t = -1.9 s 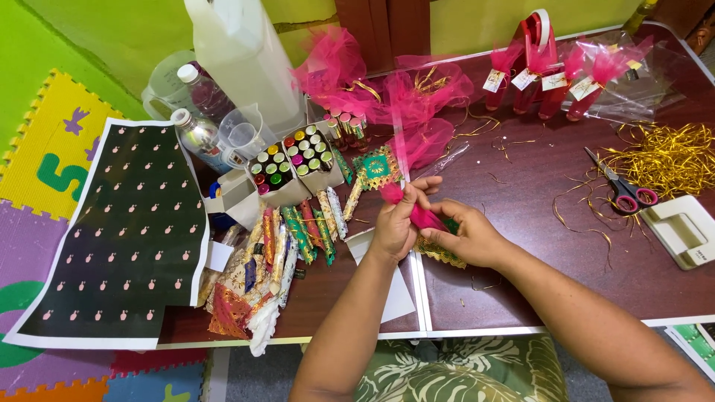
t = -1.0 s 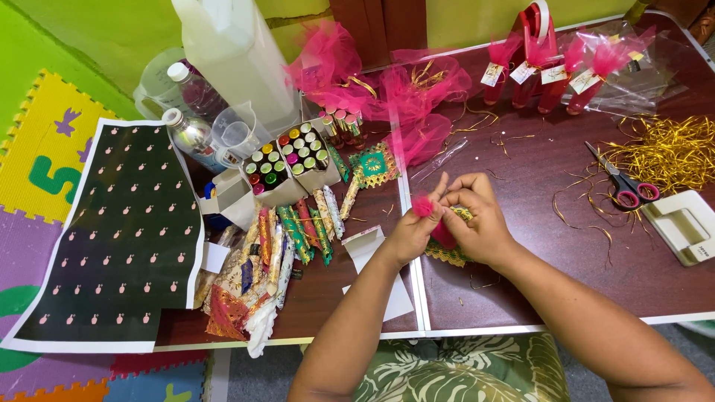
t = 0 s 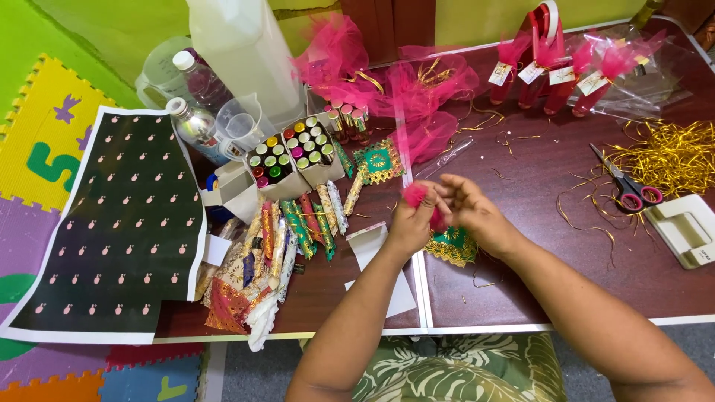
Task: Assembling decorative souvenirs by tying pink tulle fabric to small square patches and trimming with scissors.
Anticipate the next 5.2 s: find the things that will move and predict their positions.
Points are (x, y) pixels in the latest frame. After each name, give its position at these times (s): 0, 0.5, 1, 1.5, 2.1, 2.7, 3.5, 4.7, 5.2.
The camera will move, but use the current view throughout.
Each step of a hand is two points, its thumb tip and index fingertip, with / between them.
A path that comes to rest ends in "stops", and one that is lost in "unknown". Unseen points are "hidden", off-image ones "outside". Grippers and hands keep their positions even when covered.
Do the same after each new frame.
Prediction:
small bottle wrapped in pink tulle: (426, 207) (417, 203) (375, 210) (256, 264) (231, 288) (279, 262) (371, 243) (414, 219) (412, 218)
strand of gold thread: hidden hidden hidden hidden hidden hidden (486, 165) (447, 189) hidden
left hand: (433, 192)/(448, 199) (418, 184)/(434, 177) (364, 197)/(387, 220) (224, 253)/(262, 273) (210, 273)/(247, 290) (266, 248)/(296, 269) (375, 226)/(388, 247) (410, 195)/(428, 168) (417, 199)/(419, 166)
right hand: (441, 222)/(439, 179) (427, 225)/(426, 186) (432, 225)/(427, 188) (356, 224)/(350, 221) (305, 225)/(306, 229) (430, 122)/(432, 131) (504, 144)/(502, 145) (458, 185)/(454, 180) (425, 211)/(420, 205)

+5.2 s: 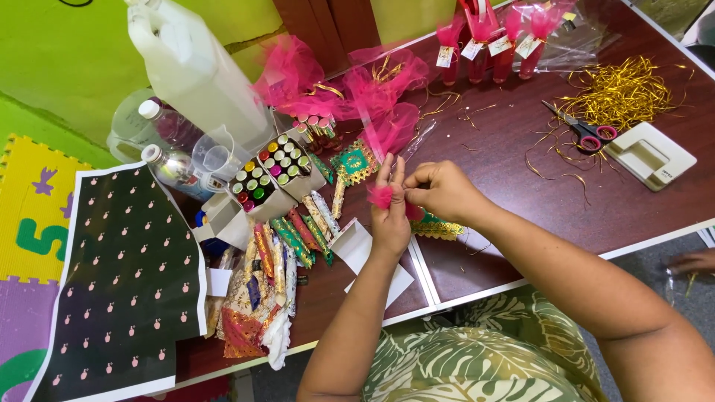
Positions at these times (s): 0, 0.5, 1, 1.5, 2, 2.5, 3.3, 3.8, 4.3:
small bottle wrapped in pink tulle: (394, 203) (396, 200) (394, 194) (398, 193) (402, 188) (409, 191) (414, 199) stops
strand of gold thread: hidden hidden hidden hidden hidden hidden (399, 198) (407, 206) (432, 225)
left hand: (394, 184)/(390, 154) (403, 187)/(401, 160) (404, 181)/(397, 162) (409, 183)/(413, 165) (420, 179)/(424, 161) (422, 180)/(419, 161) (402, 190)/(408, 180) (396, 213)/(404, 213) (449, 246)/(459, 246)
right hand: (407, 196)/(400, 191) (413, 205)/(401, 201) (411, 209)/(406, 205) (405, 212)/(406, 213) (408, 208)/(412, 209) (411, 204)/(416, 209) (414, 198)/(414, 199) stops

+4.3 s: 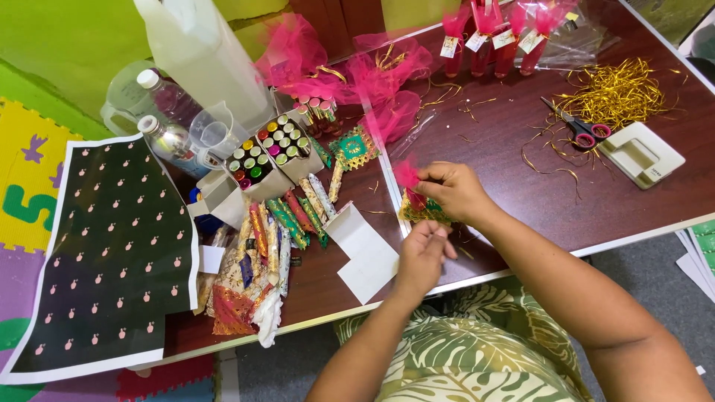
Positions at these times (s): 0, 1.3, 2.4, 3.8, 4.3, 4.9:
small bottle wrapped in pink tulle: (411, 185) (418, 193) (416, 196) (412, 194) (420, 199) (419, 197)
strand of gold thread: (428, 212) hidden hidden hidden hidden (421, 188)
left hand: (444, 233)/(454, 233) (414, 193)/(425, 166) (419, 191)/(417, 190) (424, 199)/(417, 181) (419, 193)/(421, 188) (415, 186)/(414, 190)

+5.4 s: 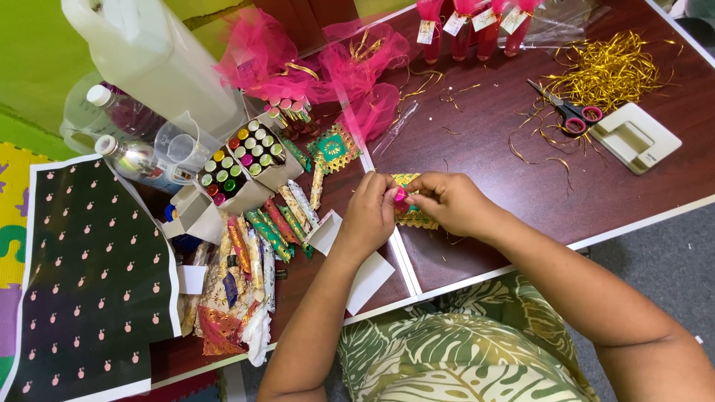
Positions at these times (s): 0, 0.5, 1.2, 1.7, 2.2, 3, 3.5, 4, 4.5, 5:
strand of gold thread: (407, 197) hidden hidden hidden hidden (411, 190) (418, 184) (428, 185) (425, 184) (458, 184)
left hand: (394, 187)/(393, 191) (387, 183)/(391, 191) (393, 183)/(393, 188) (393, 185)/(393, 190) (396, 186)/(402, 177) (404, 193)/(399, 194) stops
right hand: (410, 198)/(404, 192) (404, 195)/(400, 191) (411, 191)/(412, 196) (409, 191)/(423, 202) (413, 194)/(406, 194) (415, 193)/(418, 192) (432, 180)/(435, 194) (444, 184)/(441, 195) (440, 188)/(438, 198) (478, 186)/(472, 196)

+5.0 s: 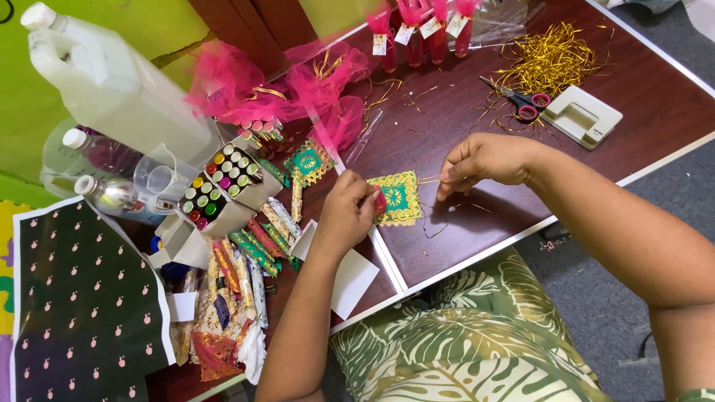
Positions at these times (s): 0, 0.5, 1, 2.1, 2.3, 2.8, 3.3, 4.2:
right hand: (443, 180)/(440, 189) (446, 183)/(439, 186) (451, 188)/(440, 191) (443, 178)/(440, 175) (442, 172)/(438, 169) (450, 172)/(446, 171) (455, 181)/(450, 180) (459, 180)/(454, 178)

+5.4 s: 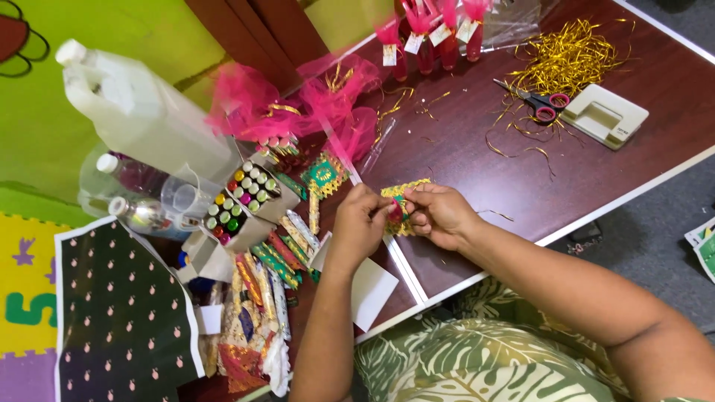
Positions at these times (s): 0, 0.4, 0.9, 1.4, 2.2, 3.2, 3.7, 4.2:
strand of gold thread: (400, 202) (406, 171) (401, 184) (395, 196) hidden hidden (397, 193) hidden
right hand: (407, 191)/(409, 196) (410, 149)/(414, 151) (414, 192)/(412, 191) (400, 190)/(394, 197) (399, 195)/(398, 195) (398, 198)/(393, 197) (402, 183)/(397, 186) (425, 211)/(422, 211)

